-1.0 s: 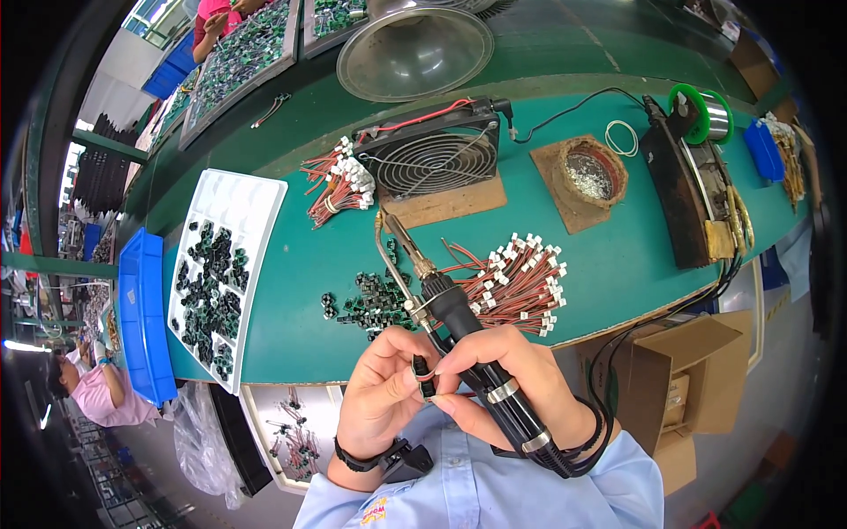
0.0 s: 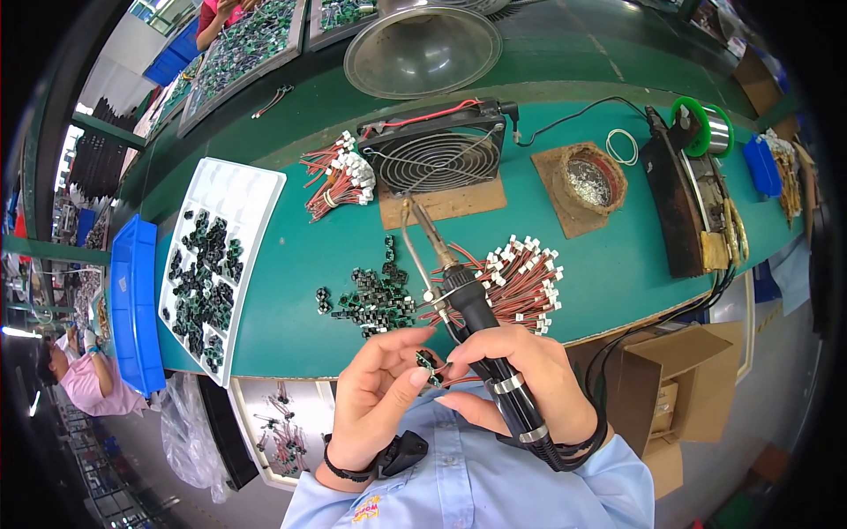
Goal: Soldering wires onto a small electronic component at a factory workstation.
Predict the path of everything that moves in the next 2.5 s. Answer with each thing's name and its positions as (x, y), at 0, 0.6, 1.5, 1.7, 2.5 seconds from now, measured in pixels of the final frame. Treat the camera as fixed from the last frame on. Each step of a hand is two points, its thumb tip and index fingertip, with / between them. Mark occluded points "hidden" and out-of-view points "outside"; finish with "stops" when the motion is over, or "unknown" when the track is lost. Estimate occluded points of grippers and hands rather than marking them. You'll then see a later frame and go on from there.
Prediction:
black soldering iron with solder feed tube: (476, 321) (581, 335) (510, 402) (511, 402) hidden
small green circuit board with red and black wires: (429, 366) (390, 344) (403, 319) stops
left hand: (421, 373)/(419, 352) (384, 346)/(385, 335) (398, 326)/(396, 322) unknown
right hand: (448, 396)/(462, 358) (541, 409)/(582, 328) (497, 424)/(505, 393) (498, 424)/(506, 393) unknown

